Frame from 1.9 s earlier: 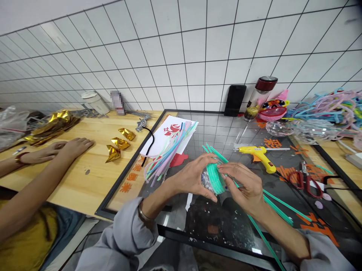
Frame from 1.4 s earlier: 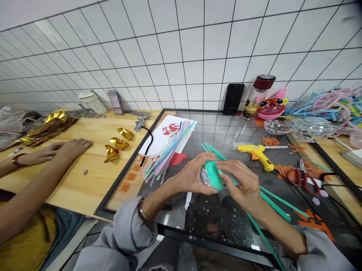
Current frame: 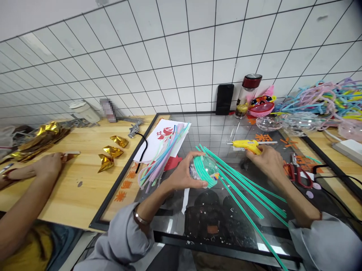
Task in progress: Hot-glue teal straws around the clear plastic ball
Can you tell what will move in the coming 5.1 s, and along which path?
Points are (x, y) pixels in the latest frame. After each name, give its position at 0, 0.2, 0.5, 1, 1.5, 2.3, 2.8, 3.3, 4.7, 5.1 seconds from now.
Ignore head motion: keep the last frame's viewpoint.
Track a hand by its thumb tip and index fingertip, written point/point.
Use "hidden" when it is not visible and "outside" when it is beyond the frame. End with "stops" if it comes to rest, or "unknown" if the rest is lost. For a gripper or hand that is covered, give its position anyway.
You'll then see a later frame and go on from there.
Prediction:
yellow hot glue gun: (249, 146) (246, 143) (240, 151) stops
left hand: (208, 187)/(203, 157) (207, 187)/(203, 156) (207, 187)/(203, 157) (208, 193)/(207, 160) stops
right hand: (247, 150)/(253, 151) (245, 150)/(251, 146) (238, 159)/(247, 154) (236, 161)/(243, 156) (237, 160)/(244, 156) (238, 160)/(245, 156) (239, 160)/(245, 156) stops

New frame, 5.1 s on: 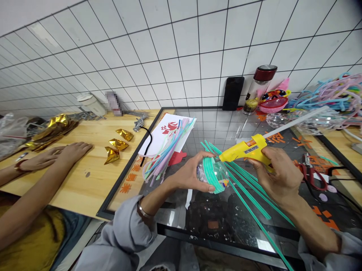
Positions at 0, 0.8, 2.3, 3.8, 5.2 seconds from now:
yellow hot glue gun: (248, 150) (249, 149) (251, 145) (259, 148) (259, 148)
right hand: (250, 158)/(256, 152) (251, 159)/(257, 151) (249, 156)/(257, 147) (227, 171)/(215, 172) (227, 175)/(219, 177)

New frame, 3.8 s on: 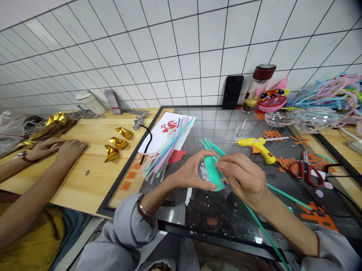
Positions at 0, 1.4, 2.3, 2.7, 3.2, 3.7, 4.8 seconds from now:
clear plastic ball wrapped with teal straws: (212, 172) (211, 172) (211, 174) (211, 174) (211, 171) (203, 157) (203, 152)
left hand: (217, 191)/(216, 157) (216, 192)/(217, 157) (216, 191)/(218, 160) (216, 190)/(218, 161) (215, 187)/(216, 159) (190, 147)/(201, 146) (191, 140)/(202, 141)
right hand: (226, 168)/(215, 169) (226, 172)/(219, 173) (226, 172)/(218, 173) (224, 173)/(216, 174) (223, 173)/(217, 165) (236, 160)/(238, 147) (211, 180)/(219, 147)

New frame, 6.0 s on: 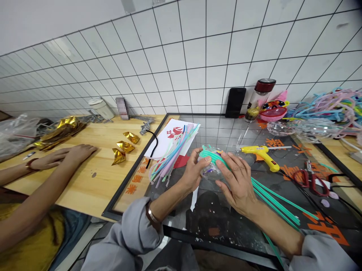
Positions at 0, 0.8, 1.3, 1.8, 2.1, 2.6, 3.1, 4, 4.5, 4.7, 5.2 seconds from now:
clear plastic ball wrapped with teal straws: (210, 162) (213, 162) (214, 165) (217, 169) (215, 169) (213, 164) (214, 162) (218, 163) (221, 163) stops
left hand: (211, 158)/(205, 151) (217, 171)/(207, 150) (220, 176)/(209, 151) (225, 184)/(216, 156) (224, 183)/(215, 155) (217, 170)/(208, 153) (217, 169)/(207, 151) (215, 162)/(211, 153) (217, 160)/(214, 152) (219, 159)/(216, 150) (212, 153)/(220, 153)
right hand: (218, 180)/(217, 161) (220, 181)/(220, 164) (220, 182)/(219, 161) (222, 188)/(215, 164) (220, 190)/(216, 161) (221, 188)/(220, 160) (222, 165)/(225, 148) (226, 164)/(231, 147) (233, 165)/(235, 148) (236, 164)/(237, 147) (240, 164)/(236, 147)

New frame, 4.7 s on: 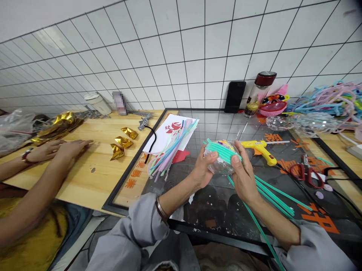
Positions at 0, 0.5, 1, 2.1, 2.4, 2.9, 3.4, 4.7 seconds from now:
left hand: (217, 153)/(214, 145) (210, 147)/(218, 147) (204, 146)/(219, 147) (201, 148)/(215, 146) (208, 158)/(212, 148) (225, 171)/(207, 145) (225, 173)/(206, 146) (199, 155)/(214, 147)
right hand: (234, 158)/(236, 141) (238, 158)/(235, 141) (237, 160)/(232, 142) (236, 161)/(229, 145) (236, 163)/(229, 146) (228, 163)/(231, 147) (229, 163)/(231, 146) (244, 160)/(229, 145)

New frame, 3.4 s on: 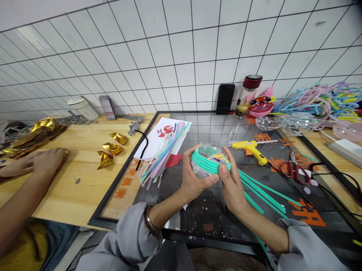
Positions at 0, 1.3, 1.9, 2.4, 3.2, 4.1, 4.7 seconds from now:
clear plastic ball wrapped with teal straws: (210, 162) (210, 165) (211, 166) (219, 175) (220, 178) stops
left hand: (218, 176)/(199, 150) (191, 159)/(207, 150) (206, 183)/(201, 148) (221, 200)/(221, 167) (220, 201)/(226, 169) (220, 201)/(220, 156) (219, 199)/(222, 158)
right hand: (221, 166)/(224, 148) (236, 162)/(222, 147) (230, 156)/(217, 153) (242, 154)/(215, 158) (241, 162)/(213, 160) (235, 166)/(212, 162) (234, 169)/(210, 165)

